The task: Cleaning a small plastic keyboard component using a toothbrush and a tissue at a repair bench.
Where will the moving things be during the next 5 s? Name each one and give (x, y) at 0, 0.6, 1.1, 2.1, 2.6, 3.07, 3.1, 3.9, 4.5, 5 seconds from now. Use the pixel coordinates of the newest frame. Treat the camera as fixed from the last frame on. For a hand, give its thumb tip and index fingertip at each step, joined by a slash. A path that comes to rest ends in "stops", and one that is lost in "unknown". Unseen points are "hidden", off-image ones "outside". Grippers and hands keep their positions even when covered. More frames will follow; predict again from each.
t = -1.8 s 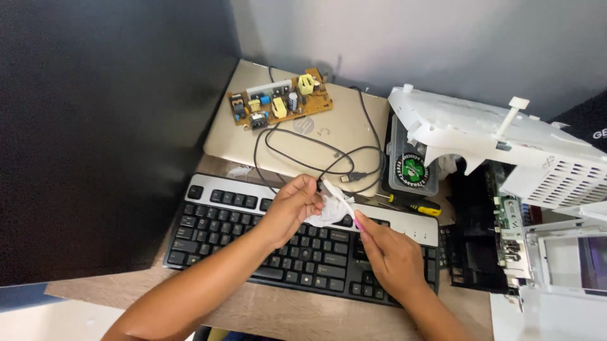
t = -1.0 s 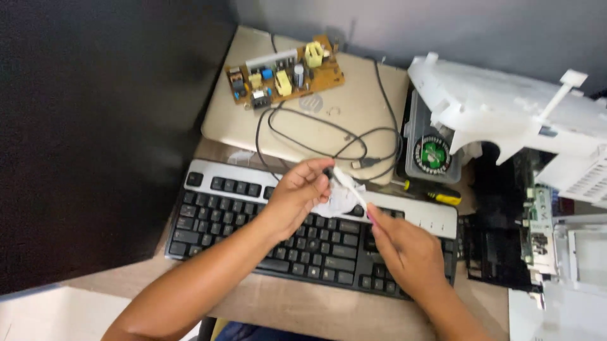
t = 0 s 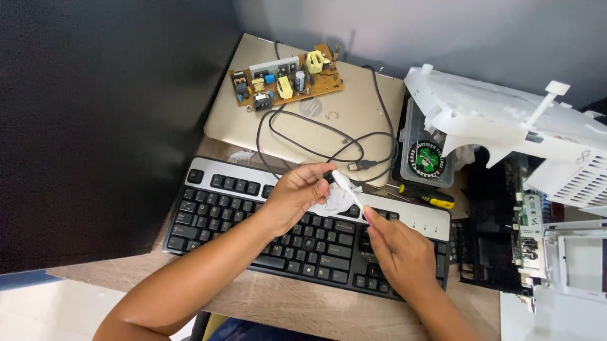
left hand: (328, 186)/(334, 167) (326, 180)/(329, 164) (325, 180)/(328, 162) (322, 174)/(333, 162) (322, 175)/(331, 163) (327, 181)/(332, 163) (327, 180)/(332, 163) (325, 180)/(335, 164) (323, 175)/(332, 164) (329, 184)/(332, 166)

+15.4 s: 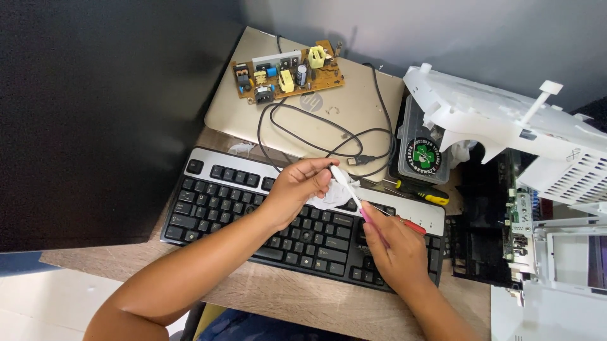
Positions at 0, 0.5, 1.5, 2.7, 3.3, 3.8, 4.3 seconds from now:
left hand: (328, 175)/(337, 162) (326, 172)/(336, 162) (316, 161)/(333, 172) (328, 177)/(335, 160) (328, 176)/(336, 162) (330, 178)/(337, 164) (332, 182)/(335, 161)

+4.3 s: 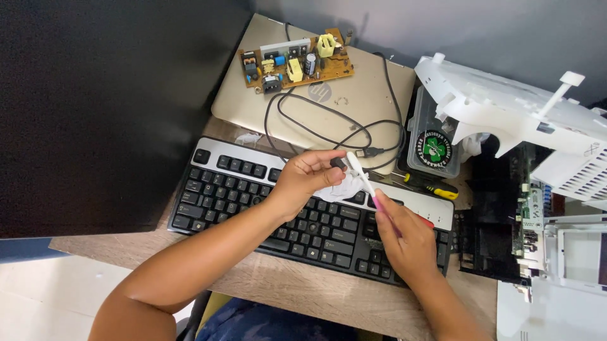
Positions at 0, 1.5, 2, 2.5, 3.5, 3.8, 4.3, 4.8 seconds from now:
left hand: (341, 174)/(344, 153) (336, 170)/(337, 155) (337, 166)/(342, 152) (336, 168)/(340, 154) (331, 162)/(339, 149) (334, 165)/(342, 153) (338, 170)/(345, 158) (337, 173)/(346, 158)
right hand: (380, 215)/(379, 193) (375, 218)/(374, 197) (377, 218)/(376, 196) (379, 217)/(375, 193) (381, 217)/(379, 193) (376, 218)/(375, 193) (371, 220)/(366, 198) (372, 219)/(366, 197)

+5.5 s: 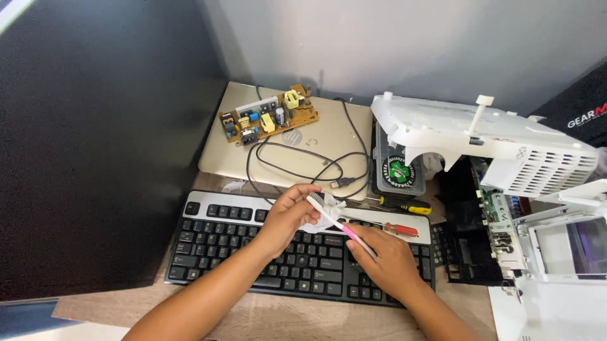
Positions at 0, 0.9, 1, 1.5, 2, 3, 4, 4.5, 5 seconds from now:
white and pink toothbrush: (343, 228) (348, 220) (347, 220) (346, 223) (346, 223) (357, 214) (348, 221) stops
left hand: (314, 205)/(320, 191) (312, 198)/(316, 185) (311, 197)/(317, 185) (310, 202)/(317, 186) (312, 204)/(318, 186) (314, 202)/(317, 185) (311, 202)/(313, 182) (311, 204)/(311, 178) (312, 204)/(315, 187)
right hand: (351, 243)/(345, 225) (359, 239)/(353, 217) (357, 239)/(352, 219) (356, 241)/(349, 221) (356, 240)/(349, 222) (367, 232)/(361, 212) (358, 237)/(353, 218) stops

